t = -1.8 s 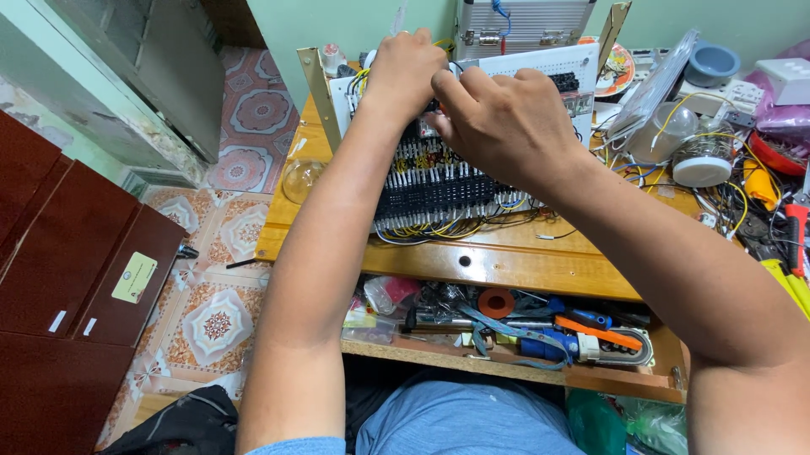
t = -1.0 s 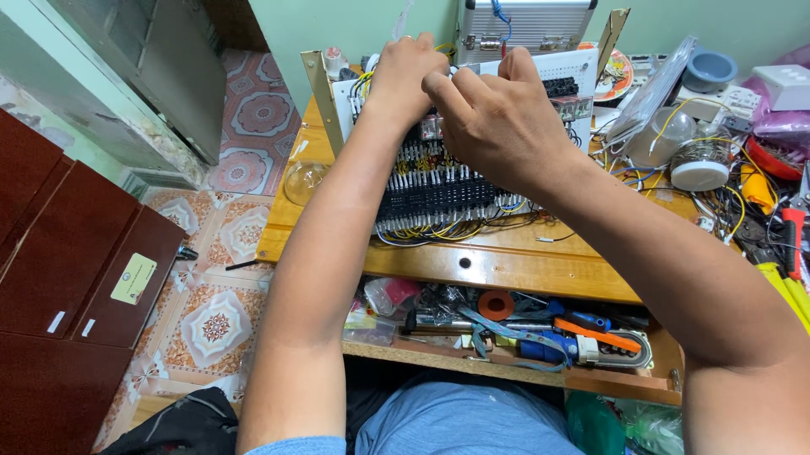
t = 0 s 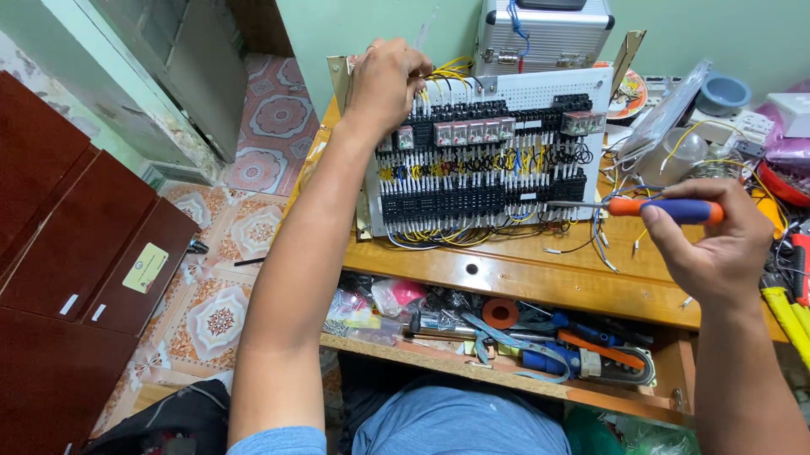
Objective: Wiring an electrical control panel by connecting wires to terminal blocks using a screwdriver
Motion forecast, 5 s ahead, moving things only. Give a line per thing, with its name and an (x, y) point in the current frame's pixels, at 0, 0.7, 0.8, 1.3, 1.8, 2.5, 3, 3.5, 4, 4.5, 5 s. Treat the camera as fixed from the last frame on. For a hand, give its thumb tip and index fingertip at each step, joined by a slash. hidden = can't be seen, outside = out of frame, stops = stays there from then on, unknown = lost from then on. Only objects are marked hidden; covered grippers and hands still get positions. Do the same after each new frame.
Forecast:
orange and blue screwdriver: (645, 209) (809, 286) outside outside (666, 208) (643, 192) (693, 190) (795, 189) (753, 200) (784, 193) (699, 218)
black wire with white ferrules: hidden hidden hidden hidden hidden hidden (645, 191) (707, 174) (689, 205) (696, 189) (608, 231)
blue wire with white ferrules: (596, 234) (596, 234) (596, 234) (596, 234) (596, 234) (596, 234) (624, 210) (693, 188) (635, 225) (677, 270) (677, 270)
left hand: (421, 81)/(429, 69) (425, 83)/(434, 73) (422, 78)/(436, 73) (479, 229)/(476, 218) (454, 340)/(456, 328) (458, 340)/(459, 334) (462, 344)/(462, 337) (469, 349)/(465, 342) (471, 351)/(466, 343) (471, 352)/(465, 343) (484, 326)/(484, 299)
right hand: (651, 206)/(674, 197) outside outside (797, 266)/(798, 255) (667, 220)/(667, 210) (636, 206)/(636, 190) (682, 200)/(676, 183) (769, 183)/(770, 171) (740, 208)/(759, 201) (737, 198)/(743, 182) (647, 210)/(649, 205)

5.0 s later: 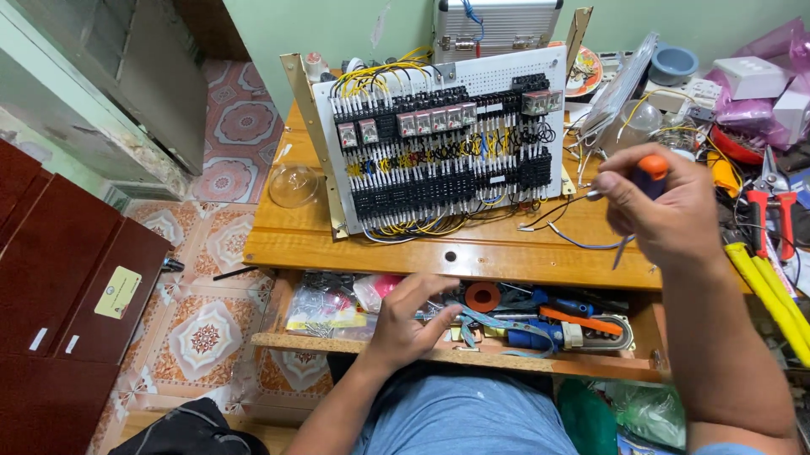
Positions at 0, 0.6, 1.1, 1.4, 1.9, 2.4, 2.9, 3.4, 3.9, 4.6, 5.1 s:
orange and blue screwdriver: (647, 183) (543, 211) (520, 222) (518, 223) (516, 224) (517, 224) (513, 223) (512, 226) (512, 227) (534, 153) (488, 126)
black wire with white ferrules: (567, 205) (483, 221) (458, 185) (454, 178) (434, 195) (435, 195) (438, 196) (438, 198) (428, 186) (335, 60) (338, 64)
left hand: (460, 310)/(457, 284) (464, 204)/(470, 198) (467, 188)/(468, 181) (478, 199)/(473, 189) (476, 199)/(472, 189) (482, 203)/(477, 195) (479, 207)/(474, 194) (480, 217)/(475, 199) (464, 199)/(461, 198) (375, 80)/(372, 80) (372, 86)/(370, 87)
right hand: (599, 181)/(602, 175) (518, 196)/(509, 195) (492, 216)/(488, 217) (490, 217)/(486, 221) (483, 220)/(485, 218) (484, 220)/(486, 215) (484, 225)/(486, 221) (483, 234)/(484, 233) (481, 228)/(482, 208) (544, 162)/(548, 130) (499, 132)/(505, 102)

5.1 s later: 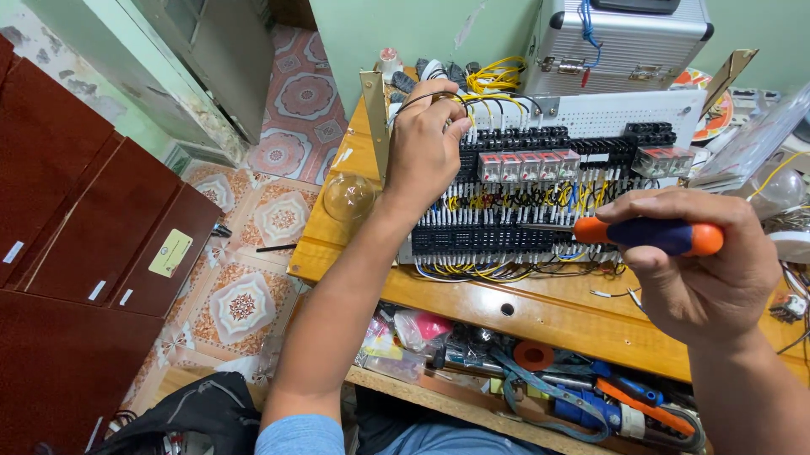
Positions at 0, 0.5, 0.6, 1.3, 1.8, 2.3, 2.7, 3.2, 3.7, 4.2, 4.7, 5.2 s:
orange and blue screwdriver: (620, 233) (584, 208) (554, 198) (474, 184) (476, 172) (480, 172) (479, 178) (469, 181) (470, 175) (471, 173) (462, 180) (471, 184)
right hand: (638, 250)/(651, 206) (582, 240)/(612, 203) (542, 225)/(564, 193) (477, 200)/(471, 197) (474, 183)/(455, 178) (486, 200)/(476, 190) (479, 206)/(473, 192) (478, 200)/(461, 191) (470, 185)/(452, 154) (465, 190)/(450, 156) (468, 190)/(444, 160) (466, 201)/(447, 180)

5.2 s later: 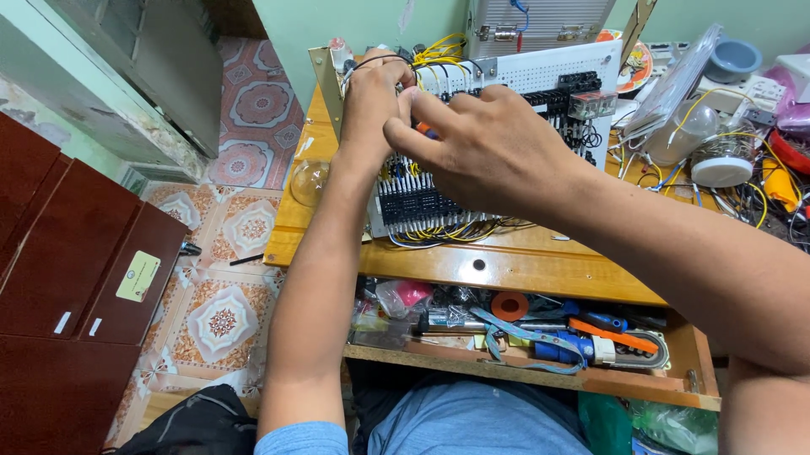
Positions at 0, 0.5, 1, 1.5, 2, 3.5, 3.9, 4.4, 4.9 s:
orange and blue screwdriver: (425, 129) (427, 123) (433, 158) (516, 43) (519, 52) (523, 60) (506, 72) (529, 61) (526, 65)
black wire with white ferrules: (382, 56) (382, 55) (382, 57) (417, 61) (453, 48) (470, 66) (470, 63) (471, 61) (482, 66)
left hand: (403, 98)/(408, 93) (408, 97)/(408, 93) (415, 90)/(409, 94) (436, 62)/(446, 42) (431, 61)/(432, 56) (468, 57)/(464, 65) (473, 68)/(465, 66) (432, 60)/(447, 52) (488, 80)/(484, 72)
right hand: (423, 147)/(402, 128) (420, 137)/(405, 101) (427, 147)/(428, 130) (485, 71)/(496, 52) (487, 52)/(478, 50) (478, 85)/(481, 69) (477, 103)/(475, 84) (495, 88)/(494, 76) (483, 95)/(489, 83)

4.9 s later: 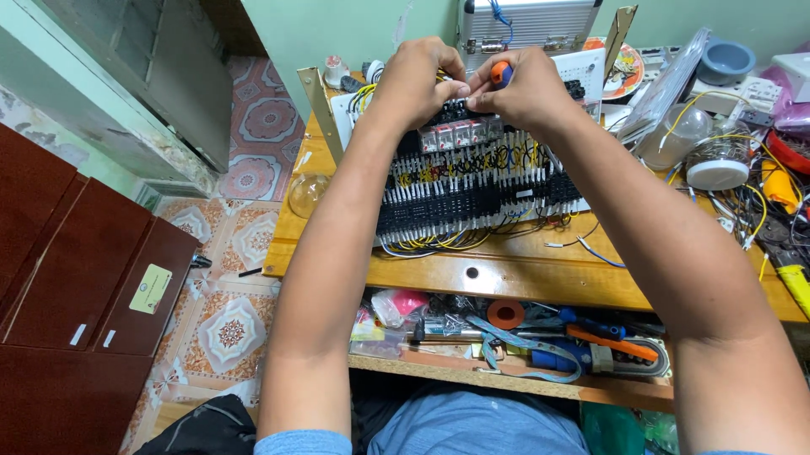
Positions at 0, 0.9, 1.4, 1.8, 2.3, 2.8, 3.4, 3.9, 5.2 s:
orange and blue screwdriver: (501, 76) (555, 81) (558, 89) (557, 105) (558, 99) (520, 109) (499, 106) (481, 106) (482, 116)
black wire with white ferrules: (461, 78) hidden hidden hidden (464, 64) (464, 66) (463, 67) (461, 68) (422, 74)
left hand: (468, 91)/(464, 84) (469, 53)/(477, 55) (464, 68)/(474, 60) (468, 90)/(471, 87) (473, 92)/(477, 83) (472, 94)/(474, 85) (473, 91)/(471, 82) (469, 89)/(469, 84) (399, 85)/(416, 70)
right hand: (463, 106)/(468, 94) (515, 90)/(518, 86) (517, 101)/(522, 86) (524, 126)/(520, 94) (529, 114)/(551, 83) (505, 120)/(514, 97) (494, 111)/(516, 102) (485, 114)/(499, 102) (483, 114)/(500, 110)

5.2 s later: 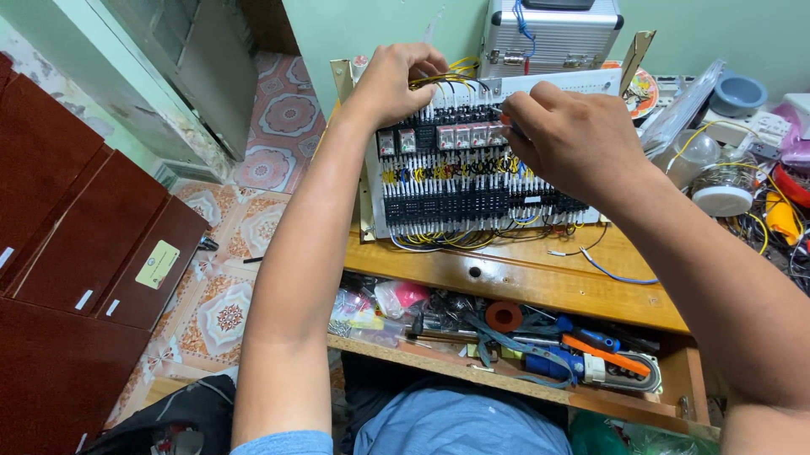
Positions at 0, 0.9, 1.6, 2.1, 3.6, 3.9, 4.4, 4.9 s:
yellow wire with white ferrules: hidden hidden hidden hidden (695, 246) (695, 246) (675, 246) (654, 245)
left hand: (428, 87)/(446, 73) (430, 91)/(447, 80) (433, 87)/(449, 73) (415, 93)/(448, 87) (449, 326)/(452, 314) (431, 327)/(434, 318) (430, 336)/(433, 326) (441, 342)/(445, 335)
right hand: (508, 119)/(524, 116) (503, 124)/(523, 117) (502, 119)/(528, 121) (505, 124)/(529, 123) (694, 249)/(711, 240) (655, 247)/(687, 231) (661, 264)/(677, 234) (664, 261)/(664, 264)

